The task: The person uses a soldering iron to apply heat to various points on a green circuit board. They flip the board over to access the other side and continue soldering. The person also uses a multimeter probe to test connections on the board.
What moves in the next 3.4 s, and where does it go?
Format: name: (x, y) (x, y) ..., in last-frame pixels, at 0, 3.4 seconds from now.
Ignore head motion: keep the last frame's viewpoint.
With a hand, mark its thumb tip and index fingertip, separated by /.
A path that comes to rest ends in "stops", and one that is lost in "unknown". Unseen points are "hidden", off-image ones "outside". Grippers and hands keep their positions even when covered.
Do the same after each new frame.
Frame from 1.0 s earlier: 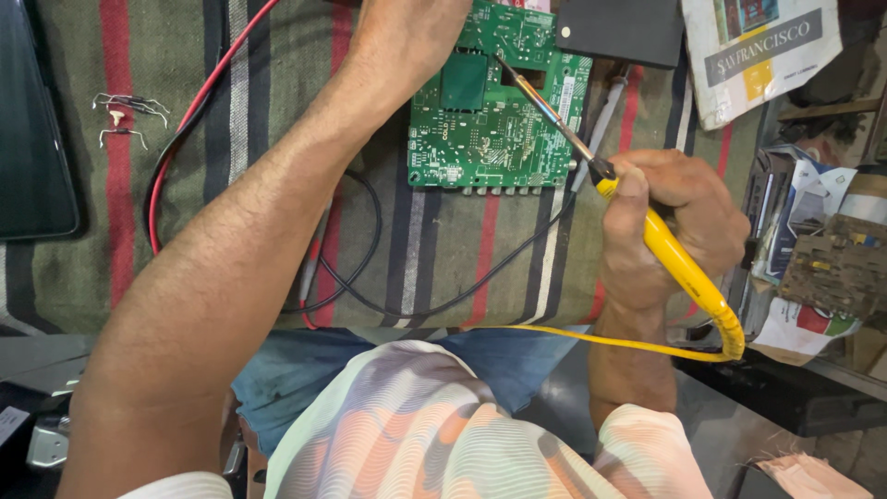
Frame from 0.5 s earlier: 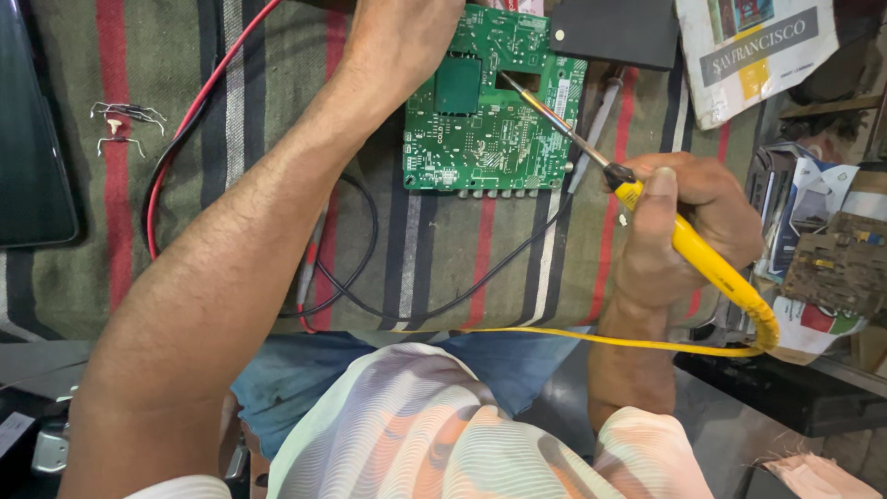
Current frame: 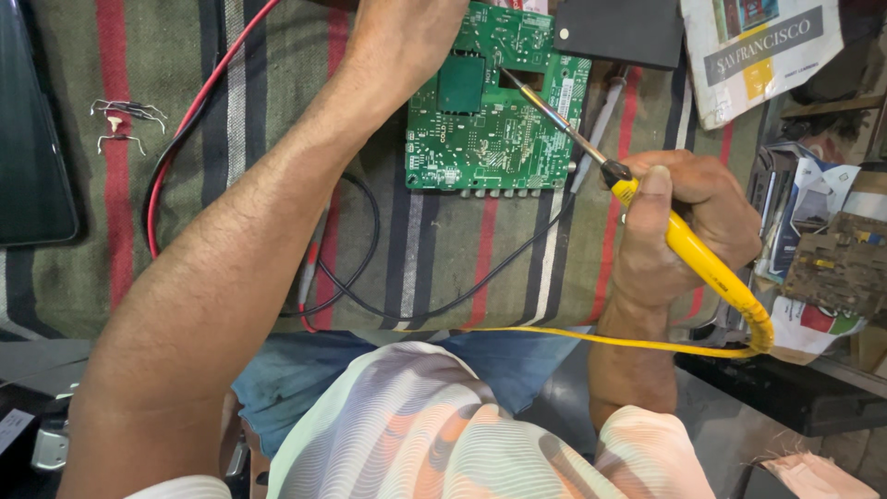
yellow soldering iron: (665, 225) (694, 102)
right hand: (660, 167)/(654, 183) (712, 73)/(691, 83)

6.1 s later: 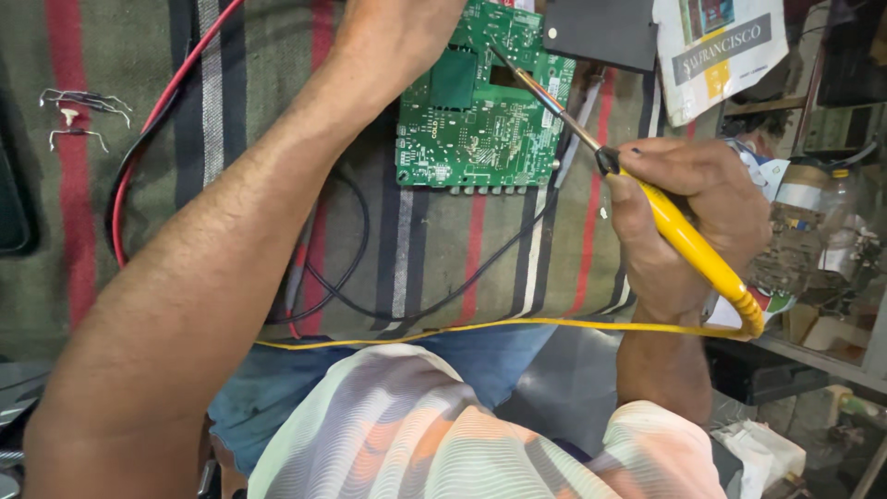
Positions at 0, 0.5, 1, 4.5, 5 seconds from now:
yellow soldering iron: (654, 205) (652, 199) (610, 231) (672, 219) (657, 206)
right hand: (611, 173)/(635, 160) (609, 165)/(632, 153) (564, 195)/(589, 181) (655, 199)/(660, 184) (627, 180)/(642, 168)

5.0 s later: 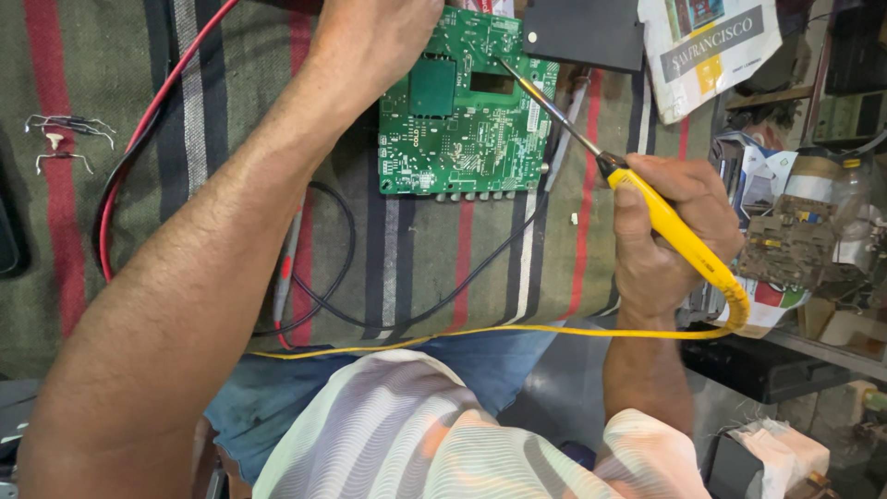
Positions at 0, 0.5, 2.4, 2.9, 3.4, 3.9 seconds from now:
yellow soldering iron: (651, 205) (674, 216) (672, 235) (695, 269) (671, 257) (664, 260)
right hand: (620, 180)/(635, 167) (643, 188)/(662, 176) (645, 207)/(658, 202) (666, 234)/(677, 234) (644, 220)/(651, 225) (637, 216)/(647, 227)

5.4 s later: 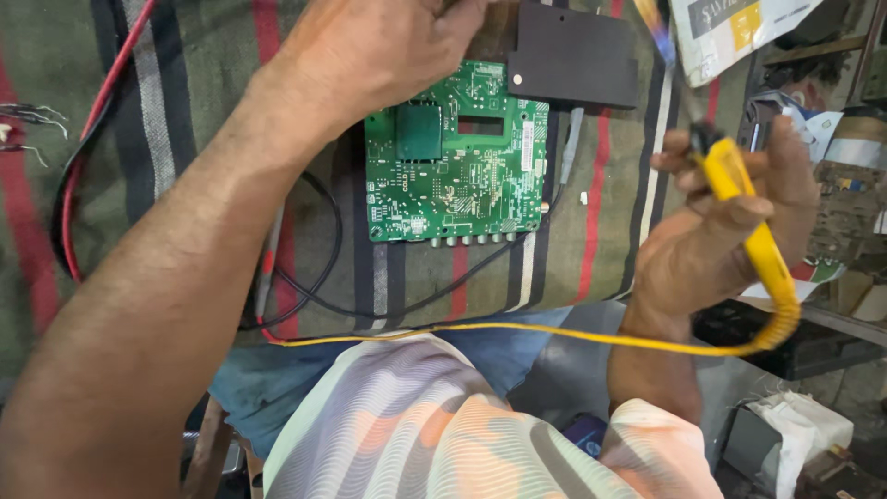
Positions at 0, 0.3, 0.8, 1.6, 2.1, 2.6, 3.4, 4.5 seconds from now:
yellow soldering iron: (726, 173) (700, 118) (622, 103) (628, 108) (647, 123) (692, 250) (668, 248) (659, 262)
small red and white solder wire box: hidden (532, 20) (529, 62) (509, 72) (484, 48) (476, 82) hidden hidden
left hand: (476, 3)/outside (564, 45)/outside (544, 102)/(570, 13) (532, 90)/(531, 64) (501, 66)/(503, 38) (482, 89)/(491, 75) (492, 88)/(490, 83) (492, 77)/(490, 69)
right hand: (747, 210)/(775, 133) (664, 111)/(690, 76) (562, 94)/(570, 59) (573, 88)/(585, 88) (602, 105)/(622, 76) (729, 319)/(708, 217) (664, 233)/(652, 209) (609, 239)/(636, 217)

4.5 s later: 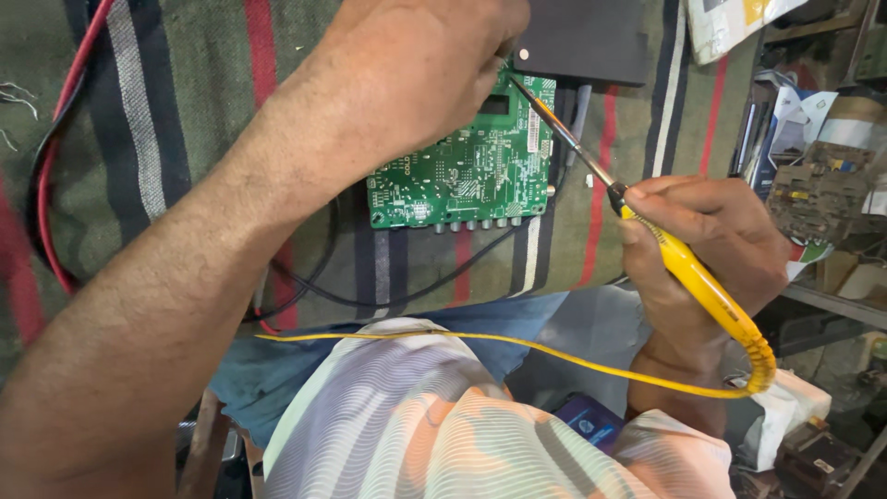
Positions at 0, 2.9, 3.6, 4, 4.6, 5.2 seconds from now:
yellow soldering iron: (665, 245) (681, 240) (684, 237) (684, 229) (682, 229) (673, 234)
right hand: (614, 221)/(642, 199) (627, 221)/(654, 194) (630, 221)/(658, 194) (633, 210)/(659, 185) (633, 211)/(658, 185) (625, 216)/(647, 193)

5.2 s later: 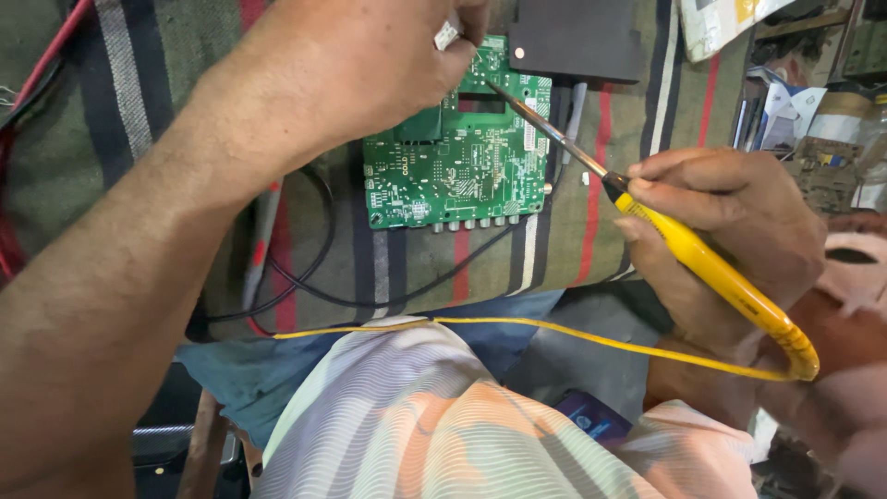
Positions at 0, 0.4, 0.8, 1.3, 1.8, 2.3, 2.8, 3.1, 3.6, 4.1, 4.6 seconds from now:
left hand: (463, 47)/(465, 33) (479, 53)/(477, 39) (473, 51)/(470, 44) (472, 51)/(474, 41) (472, 66)/(470, 57) (471, 68)/(473, 58) (469, 67)/(472, 61) (465, 62)/(466, 55) (464, 60)/(468, 55) (461, 67)/(468, 59) (466, 48)/(466, 39)

